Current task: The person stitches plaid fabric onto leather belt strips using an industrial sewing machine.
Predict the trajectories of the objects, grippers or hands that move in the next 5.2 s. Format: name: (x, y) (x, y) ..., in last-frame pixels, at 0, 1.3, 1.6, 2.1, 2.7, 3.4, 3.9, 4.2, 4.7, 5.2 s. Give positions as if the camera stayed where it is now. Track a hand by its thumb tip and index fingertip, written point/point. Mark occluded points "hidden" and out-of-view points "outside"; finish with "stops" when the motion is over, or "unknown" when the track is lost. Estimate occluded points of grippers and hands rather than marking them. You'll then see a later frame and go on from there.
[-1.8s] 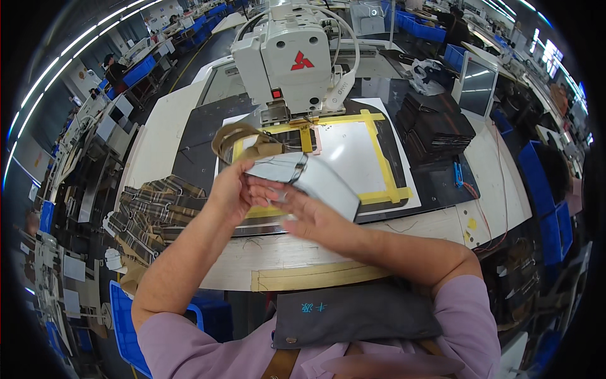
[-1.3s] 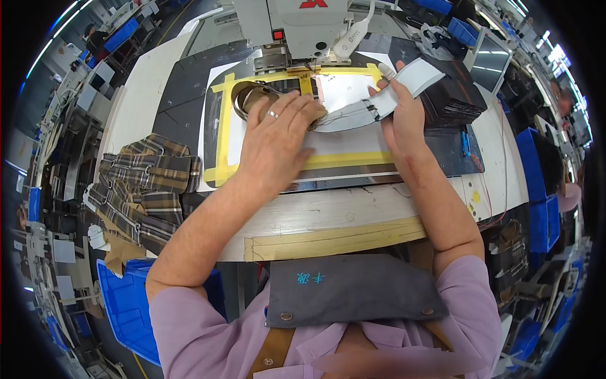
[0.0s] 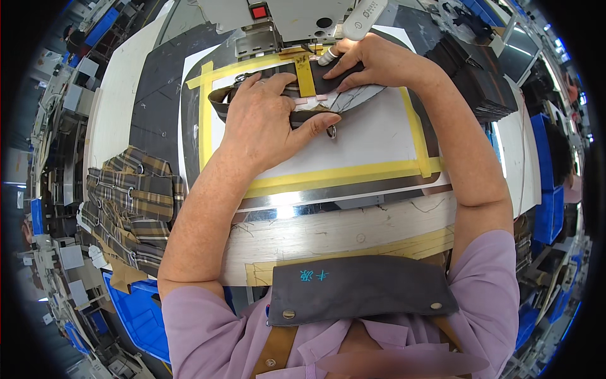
plaid strap with leather end panel: (294, 112) (308, 107) (307, 95) (251, 80) (260, 73) (301, 109) (522, 279) (531, 250) hidden hidden
left hand: (337, 129)/(293, 104) (341, 138)/(318, 88) (337, 123)/(314, 78) outside/(421, 367) outside outside outside outside/(440, 378) (397, 368)/(412, 347) (162, 191)/(154, 171)
right hand: (344, 93)/(330, 76) (340, 83)/(325, 71) (335, 76)/(322, 64) (308, 64)/(303, 50) (310, 63)/(304, 51) (350, 109)/(341, 99) (559, 256)/(565, 237) (528, 256)/(538, 255) (518, 243)/(529, 242) (477, 138)/(476, 111)

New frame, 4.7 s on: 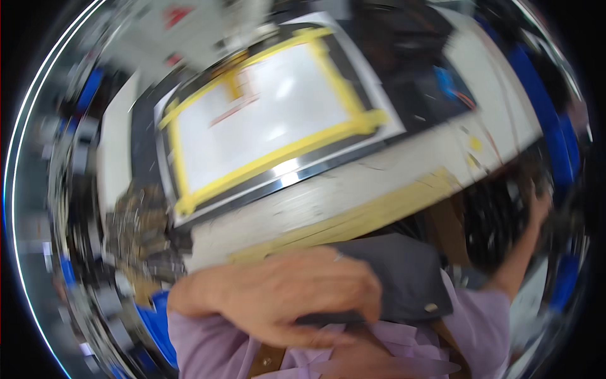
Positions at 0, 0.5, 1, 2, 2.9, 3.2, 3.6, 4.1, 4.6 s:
plaid fabric strap with metal rings: hidden (149, 211) (141, 209) (194, 158) (182, 123) (184, 121) (183, 121) (183, 121) (183, 127)
left hand: (349, 341)/(368, 316) (161, 208)/(153, 193) (145, 193)/(138, 191) (266, 120)/(252, 112) (233, 87)/(222, 91) (234, 89)/(222, 90) (231, 89)/(219, 90) (234, 89)/(221, 90) (222, 88)/(207, 96)
right hand: (536, 188)/(548, 184) (420, 77)/(405, 51) (296, 147)/(272, 137) (286, 111)/(279, 96) (270, 95)/(263, 87) (269, 96)/(261, 87) (268, 99)/(261, 88) (268, 97)/(265, 87) (289, 85)/(290, 74)

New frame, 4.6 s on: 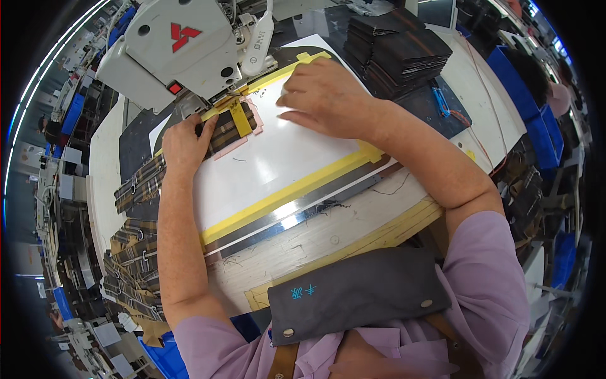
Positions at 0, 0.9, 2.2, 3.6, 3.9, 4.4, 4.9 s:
plaid fabric strap with metal rings: (175, 161) (172, 167) (177, 158) (167, 145) (166, 139) (165, 138) (165, 166)
dark leather panel with pale backing: (407, 33) (399, 29) (276, 100) (261, 88) (258, 83) (258, 78) (266, 103)
left hand: (214, 118)/(198, 126) (217, 145)/(206, 146) (255, 141)/(248, 118) (258, 135)/(230, 108) (255, 124)/(234, 102) (213, 116)/(194, 102) (213, 138)/(192, 117)
right hand: (289, 115)/(290, 103) (409, 48)/(411, 40) (279, 106)/(256, 106) (270, 81)/(252, 81) (265, 75)/(251, 73) (266, 71)/(249, 74) (286, 97)/(257, 96)

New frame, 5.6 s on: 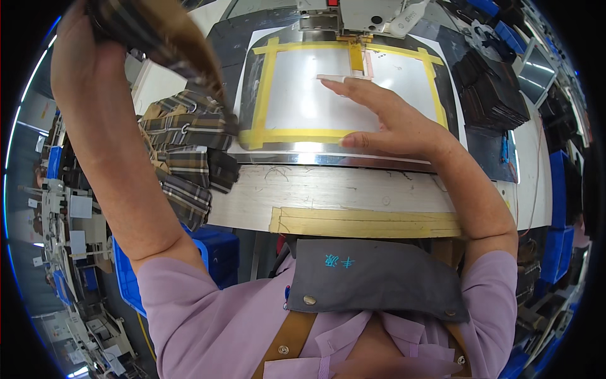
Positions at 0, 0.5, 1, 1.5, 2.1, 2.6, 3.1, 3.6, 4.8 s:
plaid fabric strap with metal rings: (166, 43) (268, 90) (269, 79) (276, 62) (278, 59) (271, 63) (268, 64) (263, 66) (279, 61)
dark leather panel with pale backing: hidden hidden (174, 80) (178, 75) (178, 75) (178, 75) (178, 75) hidden (358, 65)
right hand: (345, 142)/(331, 85) (346, 100)/(341, 102) (385, 98)/(381, 81) (370, 88)/(366, 75) (369, 90)/(364, 73) (376, 89)/(374, 76) (379, 83)/(374, 67) (377, 78)/(374, 67) (381, 62)/(361, 61)

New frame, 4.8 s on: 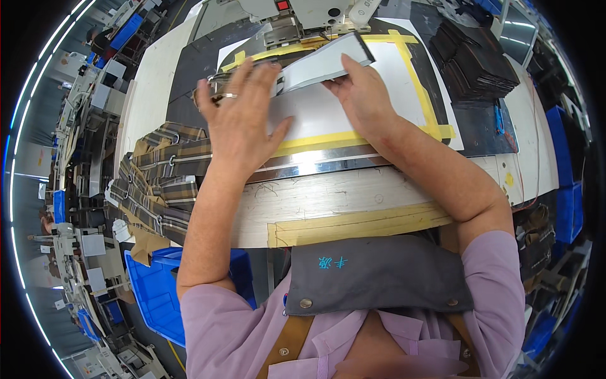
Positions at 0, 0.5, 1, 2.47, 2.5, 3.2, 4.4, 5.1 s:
plaid fabric strap with metal rings: (241, 81) (278, 77) (297, 73) (299, 77) (298, 78) (306, 69) (318, 39) (315, 62)
dark leather panel with pale backing: (329, 61) (394, 76) (361, 67) (365, 71) (364, 71) (371, 64) (369, 38) (372, 58)
plaid fabric strap with metal rings: hidden hidden hidden (155, 206) (155, 206) (155, 206) (166, 222) (168, 210)
left hand: (252, 90)/(242, 66) (341, 104)/(345, 101) (332, 102)/(334, 103) (353, 104)/(334, 71) (353, 104)/(334, 71) (357, 101)/(338, 73) (163, 217)/(151, 200) (135, 195)/(128, 191)
right hand: (345, 55)/(326, 58) (378, 45)/(377, 31) (362, 74)/(349, 63) (353, 71)/(336, 60) (353, 71)/(336, 60) (359, 63)/(342, 50) (363, 36)/(353, 25) (368, 63)/(347, 48)

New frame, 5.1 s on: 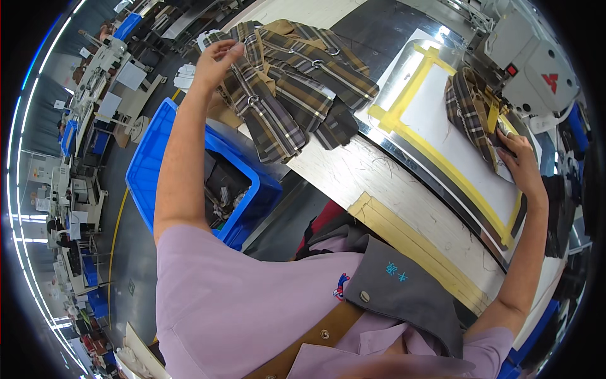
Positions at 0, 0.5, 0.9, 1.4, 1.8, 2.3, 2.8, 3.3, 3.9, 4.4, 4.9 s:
plaid fabric strap with metal rings: (473, 114) (491, 216) (489, 368) (464, 377) hidden hidden hidden hidden hidden hidden hidden
dark leather panel with pale backing: (507, 152) (526, 254) outside hidden hidden hidden hidden hidden hidden hidden hidden
plaid fabric strap with metal rings: (250, 97) (228, 82) (285, 63) (391, 50) (410, 81) (426, 70) (426, 69) (427, 68) (415, 68) (422, 67) (451, 81)
left hand: (236, 57)/(228, 49) (333, 54)/(314, 36) (379, 22)/(372, 7) (407, 40)/(385, 34) (458, 112)/(443, 104) (460, 100)/(449, 90) (464, 98)/(452, 88) (464, 98)/(451, 87) (462, 96)/(450, 82) (463, 90)/(454, 80) (484, 132)/(481, 121)
right hand: (503, 152)/(499, 129) (529, 250)/(535, 227) unknown

